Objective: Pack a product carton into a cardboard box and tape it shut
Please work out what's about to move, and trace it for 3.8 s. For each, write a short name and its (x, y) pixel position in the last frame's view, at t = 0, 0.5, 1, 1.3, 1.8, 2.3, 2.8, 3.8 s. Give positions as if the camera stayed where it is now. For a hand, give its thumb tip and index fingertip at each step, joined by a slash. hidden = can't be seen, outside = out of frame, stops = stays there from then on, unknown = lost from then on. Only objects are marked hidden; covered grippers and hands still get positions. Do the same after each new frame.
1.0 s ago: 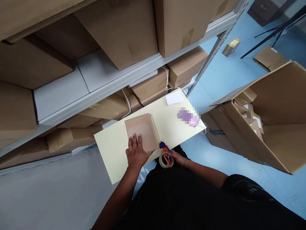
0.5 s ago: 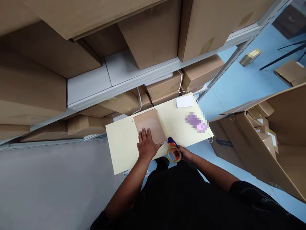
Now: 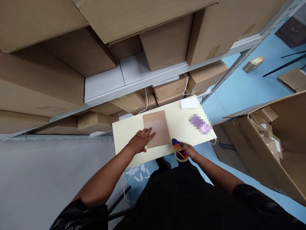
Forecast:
small flat cardboard box: (157, 129) (156, 127) (156, 125) (155, 124) stops
blue and orange tape dispenser: (180, 151) (181, 143) (180, 136) (180, 146) (178, 140) stops
left hand: (144, 149)/(155, 133) (152, 146)/(156, 130) (164, 141)/(158, 126) (168, 137)/(158, 124) (171, 132)/(160, 123) (169, 132)/(159, 122) stops
right hand: (182, 148)/(177, 143) (181, 139)/(180, 139) (182, 136)/(180, 133) (182, 146)/(180, 141) (179, 141)/(178, 134) (178, 142)/(181, 135) (178, 143)/(180, 137) (186, 145)/(187, 140)

